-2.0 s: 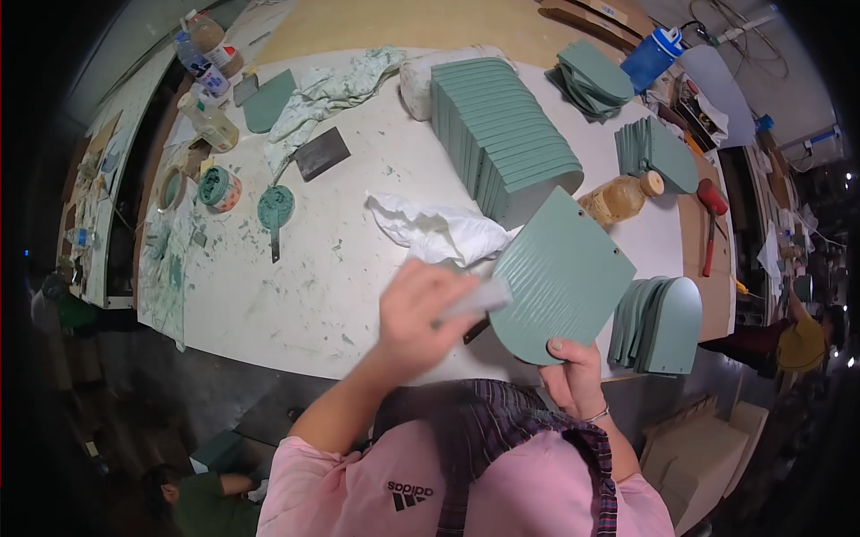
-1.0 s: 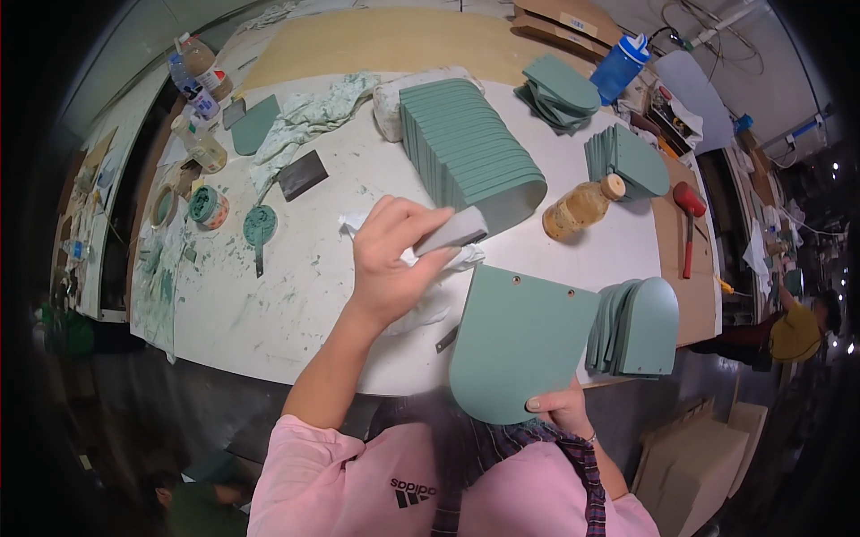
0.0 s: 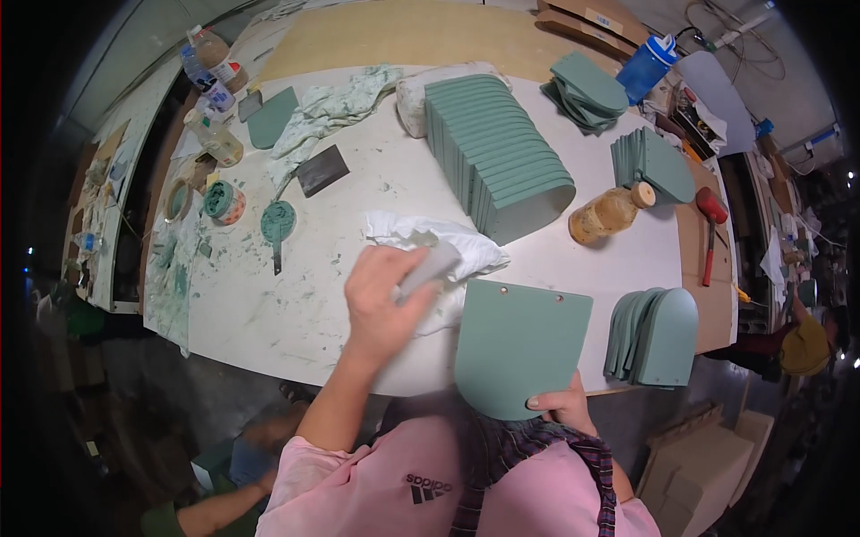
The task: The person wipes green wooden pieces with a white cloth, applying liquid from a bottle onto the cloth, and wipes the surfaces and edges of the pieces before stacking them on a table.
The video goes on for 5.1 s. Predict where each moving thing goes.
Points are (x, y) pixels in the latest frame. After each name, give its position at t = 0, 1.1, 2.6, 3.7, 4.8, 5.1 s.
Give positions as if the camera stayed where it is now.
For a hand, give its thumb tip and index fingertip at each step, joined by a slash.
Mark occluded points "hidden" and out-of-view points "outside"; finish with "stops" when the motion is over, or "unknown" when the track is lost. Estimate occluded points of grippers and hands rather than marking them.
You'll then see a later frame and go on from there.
green arched wooden piece: (521, 348) (586, 287) (539, 319) (542, 354) (543, 360) (542, 364)
gray sanding block: (427, 271) (296, 247) stops
white cloth: (441, 255) (562, 335) (456, 260) stops
left hand: (429, 287)/(427, 255) (541, 381)/(575, 339) (495, 285)/(508, 291) (492, 310)/(518, 304) (306, 257)/(290, 245) (295, 254)/(285, 241)
right hand: (531, 396)/(528, 376) (555, 358)/(559, 336) (593, 346)/(576, 313) (587, 361)/(582, 329) (562, 301)/(570, 320) (567, 307)/(573, 327)

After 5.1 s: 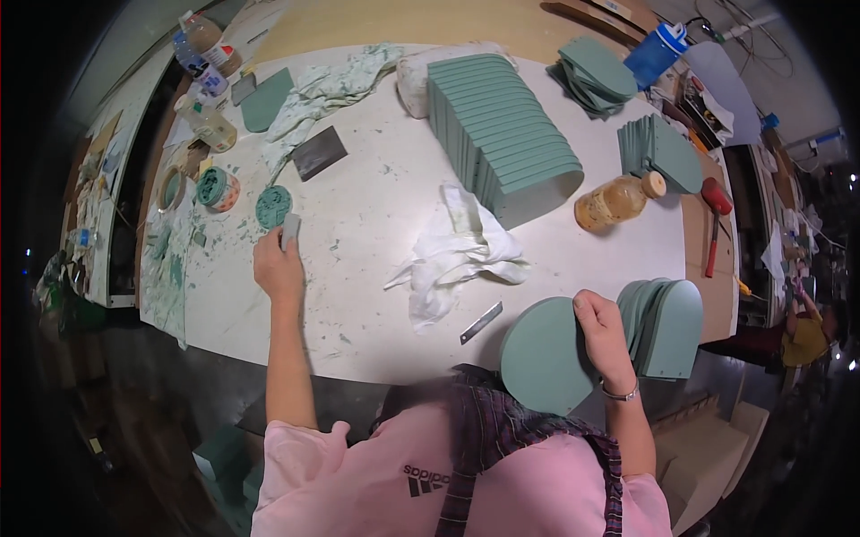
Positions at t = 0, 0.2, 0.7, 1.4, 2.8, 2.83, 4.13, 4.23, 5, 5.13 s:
green arched wooden piece: (548, 356) (551, 358) (555, 363) (548, 369) (583, 356) (579, 355) (572, 336) (566, 318) stops
gray sanding block: (289, 232) (377, 254) (528, 334) (553, 328) (559, 323) (572, 314) (600, 297) (573, 274) (276, 218) (278, 220)
left hand: (293, 241)/(282, 227) (358, 255)/(362, 234) (507, 343)/(526, 310) (527, 328)/(548, 305) (531, 323)/(552, 298) (540, 319)/(561, 294) (577, 298)/(581, 272) (568, 285)/(568, 263) (289, 226)/(274, 219) (335, 222)/(309, 195)
right hand: (575, 298)/(581, 318) (584, 302)/(587, 323) (590, 307)/(591, 330) (578, 312)/(579, 334) (631, 319)/(618, 323) (629, 317)/(615, 319) (584, 303)/(584, 297) (582, 304)/(586, 298) (603, 306)/(604, 300) (599, 308)/(600, 303)

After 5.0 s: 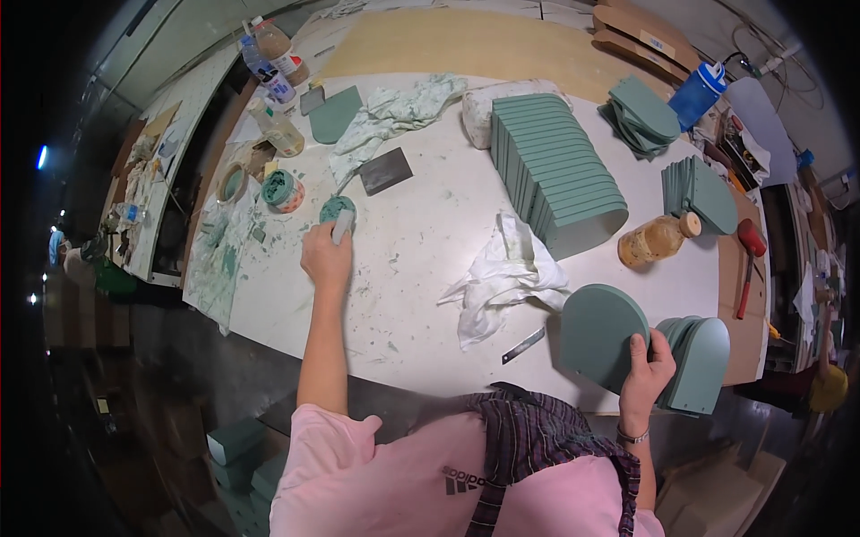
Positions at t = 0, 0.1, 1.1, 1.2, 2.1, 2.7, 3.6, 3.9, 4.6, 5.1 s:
green arched wooden piece: (603, 336) (599, 339) (653, 360) (658, 361) (710, 358) stops
green arched wooden piece: (590, 232) (590, 232) (590, 232) (590, 232) (590, 232) (590, 232) (579, 249) (586, 339) (603, 329) (568, 358)
gray sanding block: (341, 226) (343, 227) (356, 242) stops
white cloth: (508, 278) (508, 278) (571, 307) (625, 340) (531, 313) (490, 346) (440, 303) (549, 295) (543, 326) (541, 276)
thin metal blade: (524, 345) (524, 345) (524, 345) (524, 345) (524, 345) (526, 331) (447, 265) (458, 270) (507, 291) (507, 291)
left hand: (350, 235)/(336, 226) (396, 237)/(374, 209) (570, 291)/(568, 253) (625, 376)/(647, 320) (539, 283)/(542, 266) (494, 363)/(523, 354) (458, 297)/(455, 274) (561, 327)/(573, 274) (548, 306)/(543, 283) (553, 279)/(553, 257)
right hand: (635, 335)/(636, 330) (632, 336)/(632, 333) (644, 337)/(626, 331) (622, 341)/(600, 337) (748, 335)/(741, 323) (629, 282)/(640, 259) (601, 256)/(619, 241) (600, 301)/(605, 285) (597, 354)/(598, 335) (567, 391)/(568, 367)

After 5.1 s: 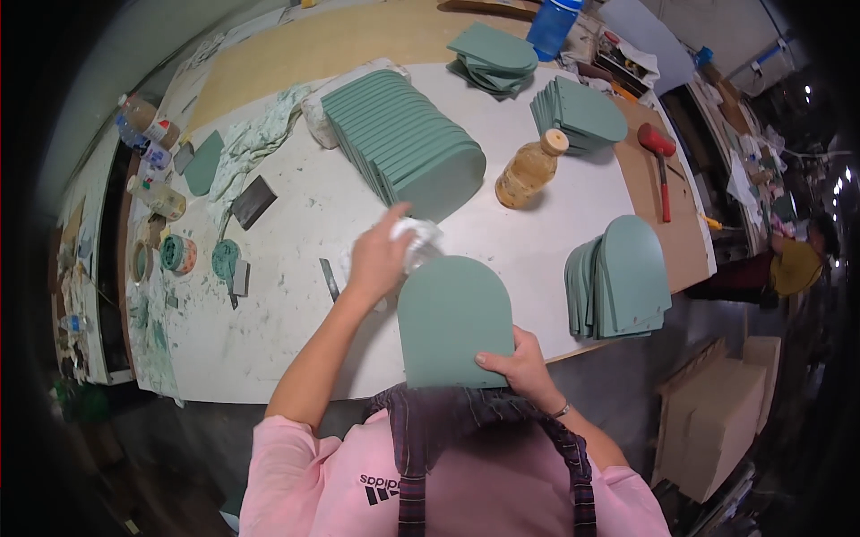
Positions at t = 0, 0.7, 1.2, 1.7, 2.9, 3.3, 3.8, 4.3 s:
green arched wooden piece: (456, 322) (463, 337) (438, 353) (450, 312) (488, 306) stops
white cloth: (403, 250) (449, 275) (418, 265) (401, 245) (456, 271) (456, 267) (456, 273) (463, 275)
left hand: (423, 247)/(421, 226) (468, 291)/(477, 264) (487, 315)/(488, 304) (425, 250)/(430, 235) (381, 287)/(381, 275) (411, 316)/(409, 287) (407, 318)/(404, 281) (432, 310)/(435, 287)
right hand: (477, 355)/(474, 329) (482, 346)/(478, 319) (459, 365)/(454, 338) (477, 333)/(468, 313) (538, 243)/(540, 239) (535, 246)/(507, 225) (513, 252)/(514, 231) (527, 234)/(520, 225)

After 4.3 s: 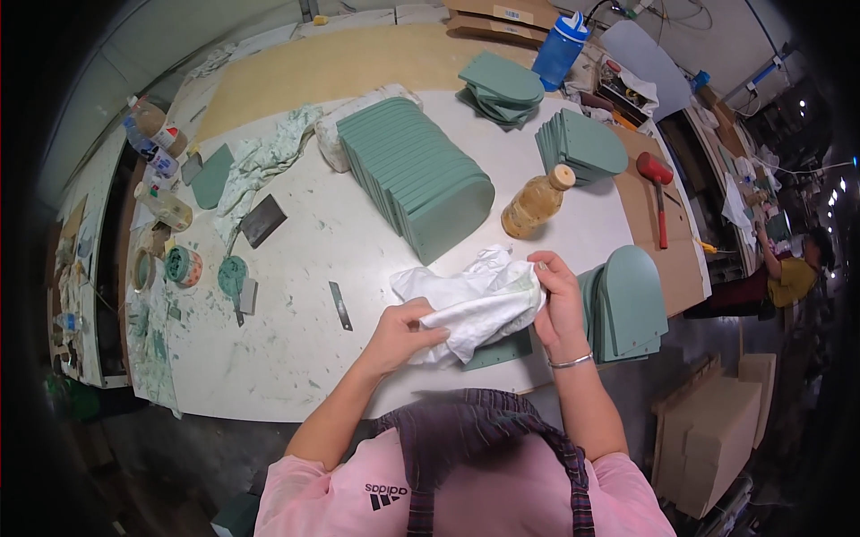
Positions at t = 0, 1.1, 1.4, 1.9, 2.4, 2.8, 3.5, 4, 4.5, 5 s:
green arched wooden piece: (494, 341) (494, 341) (494, 341) (494, 341) (494, 341) (494, 341) (480, 328) (477, 352) (489, 332) (516, 285)
white cloth: (473, 303) (392, 279) (407, 282) (408, 282) (414, 281) (426, 312) (411, 301) (459, 287) (417, 290) (453, 311)
plastic bottle of amber liquid: (536, 203) (487, 253) (509, 268) (512, 256) (496, 230) (534, 209) (546, 233) stops
left hand: (443, 337)/(446, 314) (404, 269)/(414, 252) (420, 273)/(432, 255) (419, 278)/(431, 258) (423, 281)/(436, 264) (457, 346)/(483, 322) (457, 346)/(477, 316) (484, 331)/(521, 307) (462, 296)/(476, 269) (483, 361)/(506, 354)
right hand: (535, 265)/(528, 257) (496, 280)/(504, 234) (510, 282)/(500, 252) (522, 277)/(510, 249) (509, 263)/(519, 234) (523, 242)/(551, 217) (492, 338)/(495, 315) (497, 365)/(492, 326) (514, 359)/(508, 315) (549, 301)/(543, 276)

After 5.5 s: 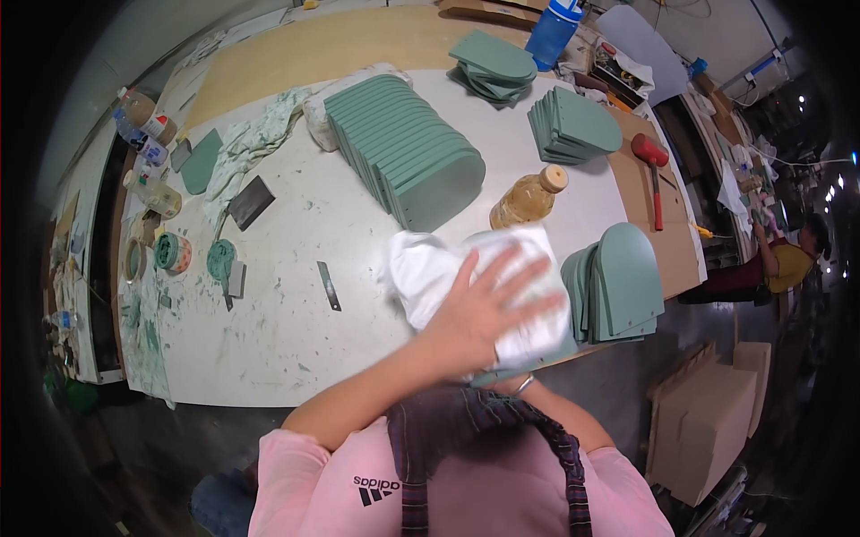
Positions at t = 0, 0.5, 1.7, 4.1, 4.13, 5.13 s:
green arched wooden piece: (521, 322) (495, 321) (513, 267) (528, 262) (526, 262) (524, 251)
white cloth: (477, 289) (441, 290) (454, 288) (427, 290) (426, 287) (422, 279)
left hand: (517, 323)/(548, 284) (457, 252)/(453, 249) (491, 337)/(516, 324) (424, 274)/(433, 256) (431, 275)/(438, 256) (473, 326)/(493, 294)
right hand: (475, 342)/(463, 305) (520, 322)/(494, 301) (559, 263)/(526, 254) (586, 267)/(563, 242) (584, 269)/(561, 243) (565, 262)/(549, 240)

